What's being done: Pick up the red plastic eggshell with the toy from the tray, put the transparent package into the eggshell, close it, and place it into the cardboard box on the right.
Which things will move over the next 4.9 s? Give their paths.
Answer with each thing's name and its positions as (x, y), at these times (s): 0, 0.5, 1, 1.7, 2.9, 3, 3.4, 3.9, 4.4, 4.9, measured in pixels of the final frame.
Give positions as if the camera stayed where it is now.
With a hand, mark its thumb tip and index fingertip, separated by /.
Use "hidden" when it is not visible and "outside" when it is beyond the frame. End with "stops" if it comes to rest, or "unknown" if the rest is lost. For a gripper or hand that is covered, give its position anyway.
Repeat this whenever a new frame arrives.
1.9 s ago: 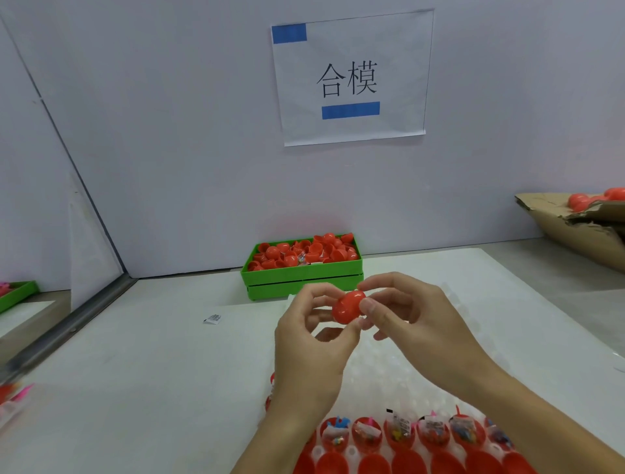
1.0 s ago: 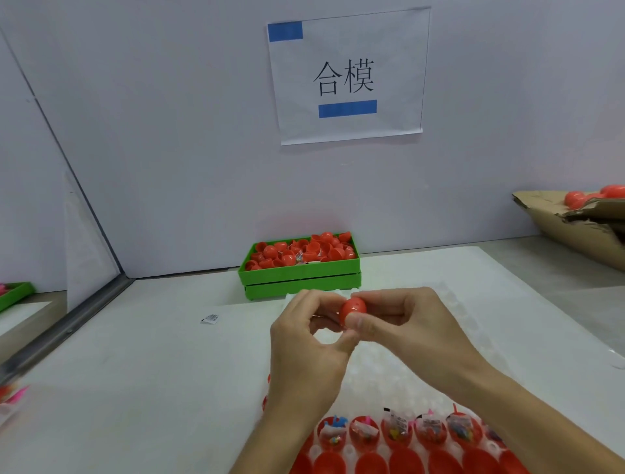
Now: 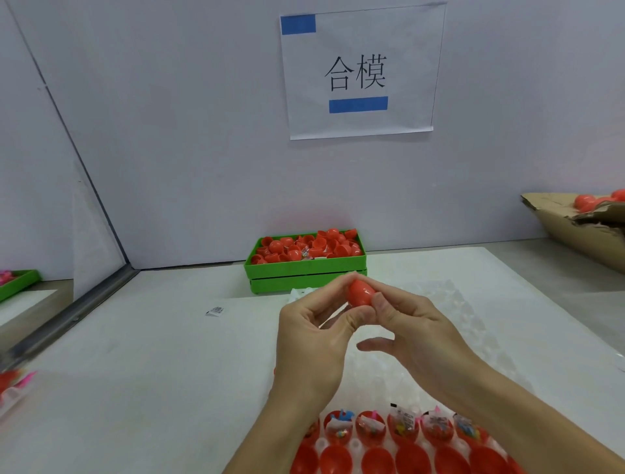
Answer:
red plastic egg: (360, 293) (352, 305) (404, 259) (594, 164) hidden hidden hidden hidden hidden hidden
small purple toy: hidden hidden hidden (560, 393) hidden hidden hidden (553, 411) (553, 397) (553, 381)
open red plastic eggshell: hidden hidden (554, 446) (554, 446) (554, 446) (554, 446) (554, 446) (554, 446) (558, 453) (543, 437)
left hand: (372, 306)/(362, 268) (371, 316)/(360, 276) (410, 304)/(390, 248) (439, 298)/(455, 292) (293, 298)/(306, 299) (295, 301)/(308, 301) (321, 311)/(334, 314) (339, 317)/(355, 316) (564, 419)/(617, 423) (536, 417)/(549, 422)
right hand: (372, 294)/(347, 275) (367, 305)/(351, 296) (403, 263)/(402, 244) (596, 160)/(602, 158) (374, 303)/(361, 316) (361, 303)/(349, 316) (511, 307)/(499, 312) (551, 415)/(557, 408) (543, 417)/(553, 415) (547, 382)/(556, 379)

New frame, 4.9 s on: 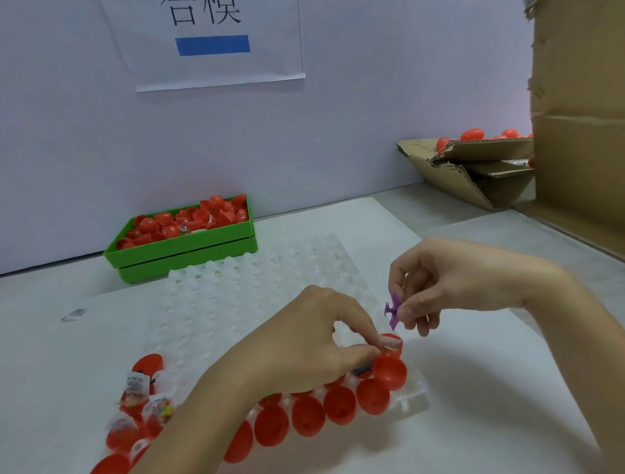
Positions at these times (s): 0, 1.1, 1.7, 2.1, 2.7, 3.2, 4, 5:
red plastic egg with blue toy: (142, 379) (142, 379) (142, 379) (142, 379) (141, 380) (176, 311) (238, 304) (242, 309)
small purple toy: (394, 311) (391, 338) (383, 342) stops
open red plastic eggshell: (390, 361) (400, 370) stops
left hand: (379, 347)/(389, 348) (391, 346)/(399, 349) (178, 271)/(187, 275) (117, 291)/(130, 290) (105, 292)/(117, 291) (130, 282)/(157, 286) (245, 312)/(238, 295) (251, 318)/(244, 285)
right hand: (391, 313)/(396, 308) (388, 323)/(381, 334) (321, 278)/(300, 291) (169, 348)/(134, 344) (157, 371)/(117, 375) (198, 301)/(167, 304) (251, 297)/(225, 264) (260, 303)/(220, 291)

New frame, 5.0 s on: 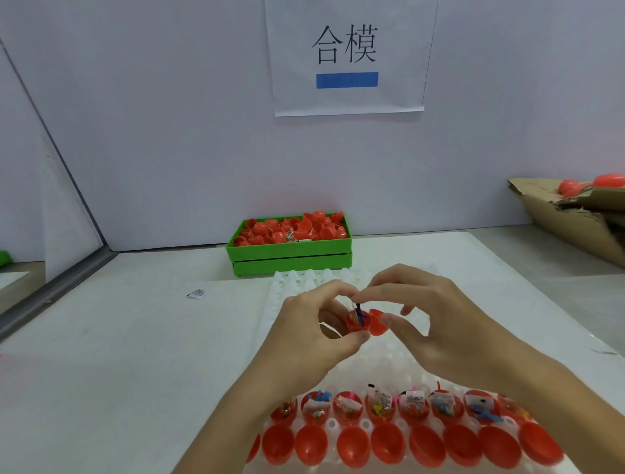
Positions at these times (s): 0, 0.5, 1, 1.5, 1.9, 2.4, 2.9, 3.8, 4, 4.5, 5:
red plastic egg with blue toy: (367, 322) (368, 318) (370, 305) (370, 303) (373, 301) (370, 307) (369, 300) stops
left hand: (369, 332)/(369, 300) (369, 329)/(362, 297) (364, 321)/(353, 299) (366, 323)/(357, 299) (354, 286)/(365, 286) (359, 299)/(356, 299) (370, 305)/(363, 287) (370, 314)/(381, 294) (373, 305)/(375, 280) (370, 313)/(372, 273) (371, 314)/(374, 275)
right hand: (378, 320)/(349, 301) (381, 304)/(352, 271) (377, 316)/(364, 297) (381, 312)/(359, 288) (382, 307)/(354, 276) (370, 319)/(347, 288) (376, 311)/(353, 280) (378, 309)/(361, 281) (376, 307)/(361, 282) (373, 312)/(358, 285) (380, 309)/(371, 282)

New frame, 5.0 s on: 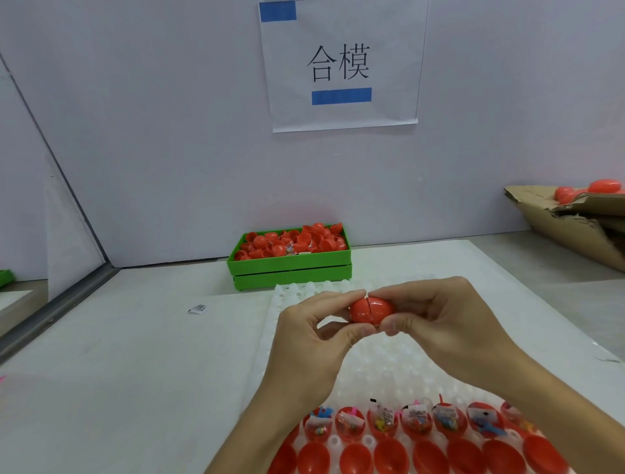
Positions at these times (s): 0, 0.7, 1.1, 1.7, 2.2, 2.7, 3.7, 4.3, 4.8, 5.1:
left hand: (371, 327)/(372, 288) (372, 329)/(371, 287) (367, 329)/(369, 296) (354, 328)/(372, 309) (371, 333)/(373, 307) (387, 339)/(371, 291) (371, 305)/(370, 269) (374, 320)/(368, 284) (377, 327)/(367, 292) (373, 323)/(369, 293)
right hand: (380, 322)/(369, 296) (379, 320)/(364, 304) (378, 324)/(363, 302) (387, 320)/(358, 305) (377, 327)/(352, 307) (361, 322)/(348, 310) (380, 322)/(359, 276) (381, 309)/(370, 283) (378, 316)/(368, 293) (380, 316)/(370, 296)

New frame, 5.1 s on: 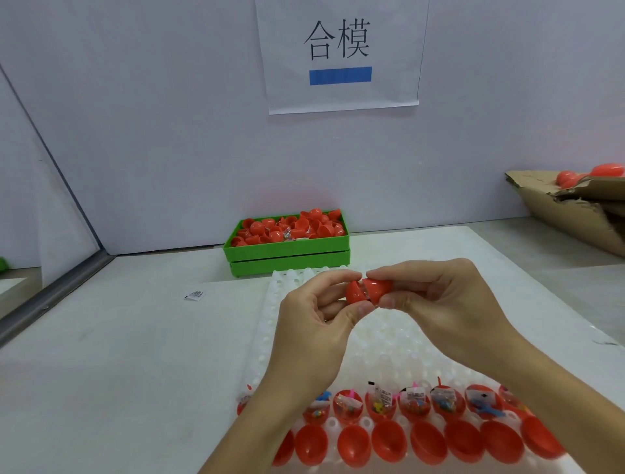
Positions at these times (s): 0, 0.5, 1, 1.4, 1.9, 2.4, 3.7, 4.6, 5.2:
red plastic egg with blue toy: (368, 291) (370, 295) (369, 292) (366, 296) (366, 300) (367, 305) (367, 296) (364, 285) (362, 285)
left hand: (372, 307)/(367, 277) (368, 314)/(364, 271) (379, 307)/(368, 266) (369, 311)/(367, 275) (347, 308)/(361, 278) (345, 306)/(364, 286) (389, 298)/(387, 275) (367, 283)/(372, 262) (359, 284)/(363, 272)
right hand: (378, 299)/(368, 278) (377, 299)/(367, 276) (378, 296)/(366, 276) (372, 298)/(363, 278) (374, 297)/(364, 284) (379, 304)/(360, 288) (369, 295)/(341, 284) (377, 294)/(354, 264) (366, 298)/(361, 267)

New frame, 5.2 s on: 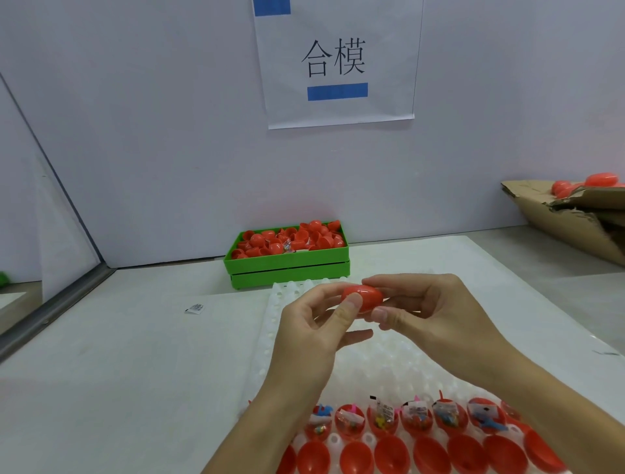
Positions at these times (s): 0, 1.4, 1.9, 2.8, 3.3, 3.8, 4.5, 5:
red plastic egg with blue toy: (362, 298) (370, 308) (371, 316) (337, 300) (332, 305) (316, 287) (334, 293) (322, 297)
left hand: (359, 297)/(363, 285) (385, 318)/(382, 281) (370, 310)/(394, 291) (323, 291)/(358, 290) (352, 316)/(338, 288) (297, 280)/(329, 285) (350, 298)/(339, 272) (302, 276)/(328, 290)
right hand: (366, 312)/(361, 281) (373, 311)/(350, 302) (366, 311)/(343, 295) (359, 331)/(356, 259) (368, 305)/(360, 275) (372, 300)/(363, 285) (372, 296)/(354, 289) (379, 286)/(359, 283)

